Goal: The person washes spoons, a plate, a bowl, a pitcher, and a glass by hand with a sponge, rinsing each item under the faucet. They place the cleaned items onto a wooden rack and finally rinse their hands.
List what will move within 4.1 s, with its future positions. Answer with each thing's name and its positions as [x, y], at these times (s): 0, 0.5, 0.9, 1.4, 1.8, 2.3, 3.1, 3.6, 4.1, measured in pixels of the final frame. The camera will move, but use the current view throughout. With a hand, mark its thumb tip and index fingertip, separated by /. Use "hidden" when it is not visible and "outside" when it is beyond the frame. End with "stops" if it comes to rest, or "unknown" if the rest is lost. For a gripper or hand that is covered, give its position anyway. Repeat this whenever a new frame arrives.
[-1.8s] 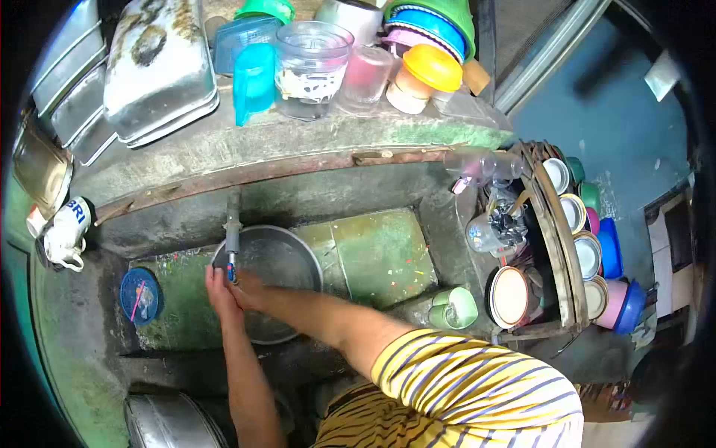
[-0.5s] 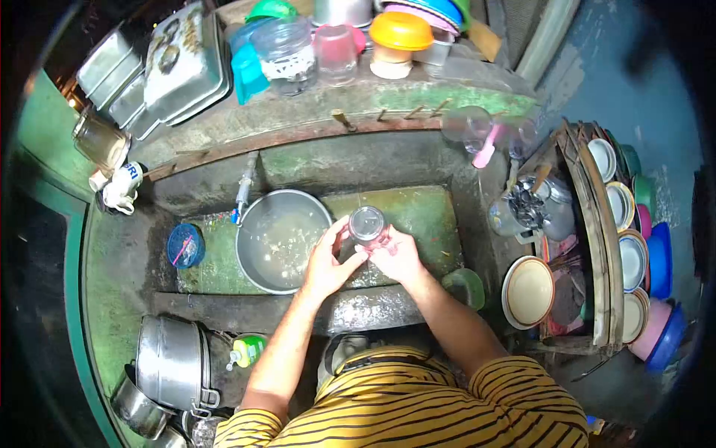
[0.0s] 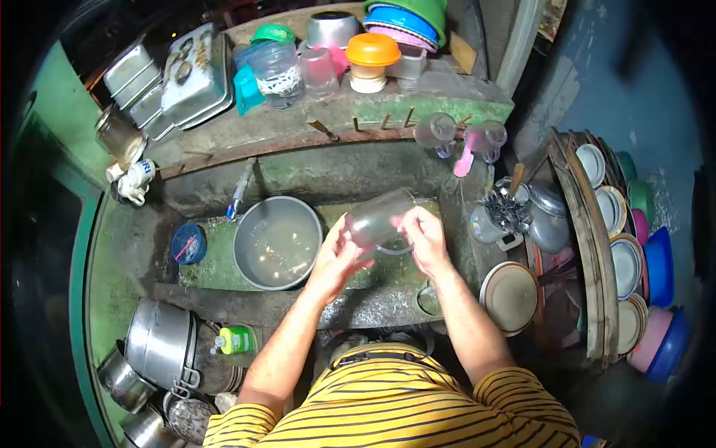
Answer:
clear plastic pitcher: [380, 220] [347, 251] [358, 254] [358, 242] [360, 252] [357, 237] [254, 234] [335, 217] [419, 104]
left hand: [359, 243]/[352, 213] [297, 231]/[348, 196] [297, 228]/[353, 186] [311, 229]/[332, 186] [363, 274]/[353, 222] [347, 260]/[327, 209] [237, 234]/[254, 229] [322, 228]/[311, 198] [300, 273]/[302, 261]
right hand: [404, 217]/[401, 223] [448, 250]/[454, 240] [469, 251]/[469, 243] [451, 250]/[448, 239] [376, 283]/[394, 225] [338, 260]/[337, 216] [292, 255]/[295, 230] [324, 230]/[332, 193] [401, 107]/[428, 80]

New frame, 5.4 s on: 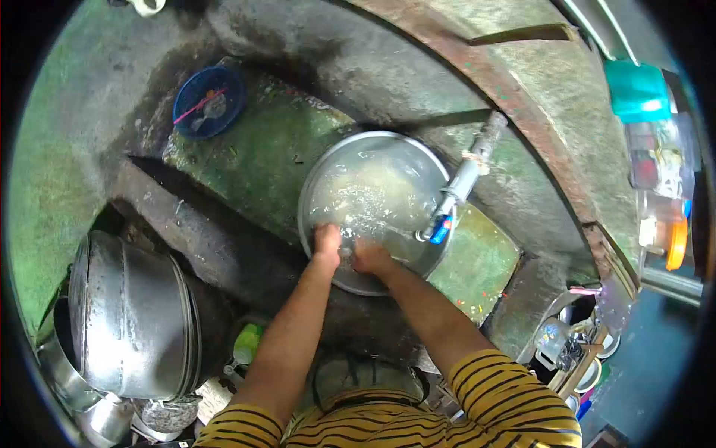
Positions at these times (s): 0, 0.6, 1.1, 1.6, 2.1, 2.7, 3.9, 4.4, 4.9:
bunch of metal spoons: hidden [392, 223] [381, 238] [390, 254] [377, 250] [393, 228] [387, 238] [451, 306] [464, 325]
left hand: [335, 222]/[336, 217] [403, 208]/[406, 210] [398, 207]/[395, 214] [407, 197]/[404, 198] [391, 211]/[395, 198] [407, 208]/[405, 188] [396, 222]/[391, 212] [447, 309]/[450, 305] [469, 321]/[474, 318]
right hand: [352, 256]/[354, 240] [397, 251]/[392, 254] [409, 208]/[420, 185] [441, 241]/[440, 224] [417, 259]/[416, 239] [394, 252]/[397, 235] [446, 338]/[445, 330] [487, 402]/[489, 390] [484, 422]/[485, 415]

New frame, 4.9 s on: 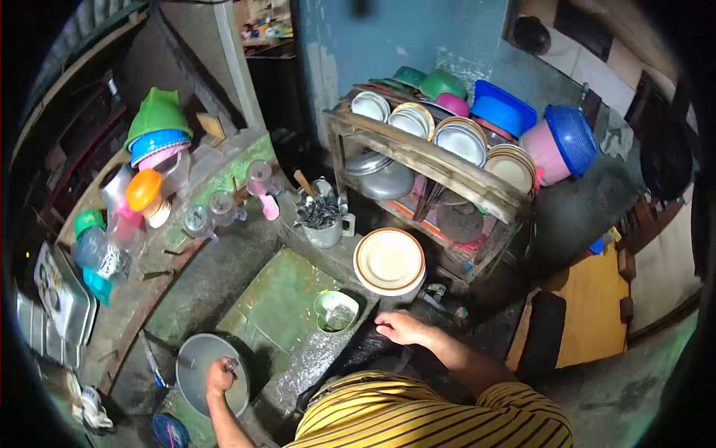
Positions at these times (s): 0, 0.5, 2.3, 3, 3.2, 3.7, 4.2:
bunch of metal spoons: [229, 366] [220, 359] [279, 302] [262, 322] [268, 320] [303, 289] [323, 275]
left hand: [225, 363]/[227, 358] [209, 338]/[214, 337] [276, 293]/[271, 303] [266, 320]/[269, 327] [273, 316]/[275, 324] [309, 284]/[308, 299] [326, 278]/[324, 284]
right hand: [377, 327]/[377, 320] [347, 345]/[347, 338] [417, 274]/[416, 273] [411, 379]/[412, 353] [470, 326]/[469, 303] [549, 227]/[547, 214] [560, 204]/[551, 202]

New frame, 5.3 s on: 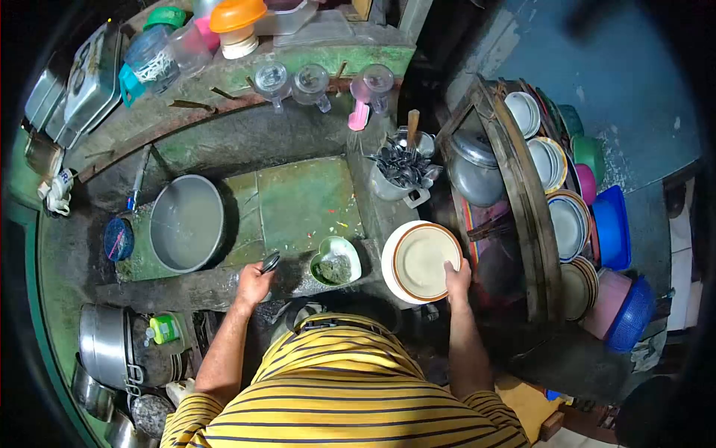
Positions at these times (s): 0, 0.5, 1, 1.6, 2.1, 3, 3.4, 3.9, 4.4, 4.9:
bunch of metal spoons: [267, 264] [261, 248] [287, 239] [289, 239] [279, 256] [163, 244] [167, 250] [177, 238] [214, 137] [264, 28]
left hand: [272, 267]/[270, 273] [274, 244]/[276, 250] [301, 235]/[303, 237] [287, 210]/[296, 221] [269, 243]/[287, 245] [146, 228]/[162, 233] [150, 233]/[170, 240] [159, 234]/[182, 227] [155, 232]/[178, 217] [161, 234]/[185, 224]
right hand: [447, 260]/[454, 255] [443, 262]/[455, 256] [467, 272]/[477, 265] [423, 268]/[423, 262] [301, 274]/[300, 282] [180, 257]/[180, 266] [183, 259]/[192, 268] [198, 245]/[206, 256] [222, 151]/[230, 156] [272, 45]/[271, 52]

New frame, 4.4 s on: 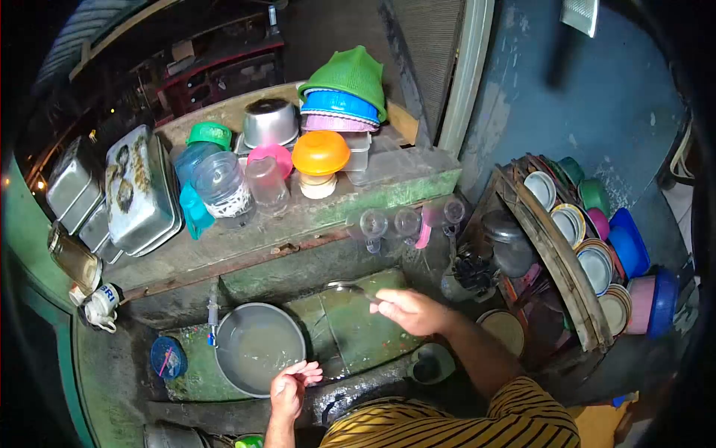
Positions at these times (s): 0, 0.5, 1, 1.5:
bunch of metal spoons: [358, 292] [392, 190] [308, 150] [267, 149]
left hand: [287, 378]/[304, 359] [290, 378]/[307, 364] [270, 385]/[290, 371] [260, 381]/[280, 371]
right hand: [378, 306]/[376, 307] [411, 212]/[401, 213] [310, 173]/[312, 177] [247, 191]/[270, 159]

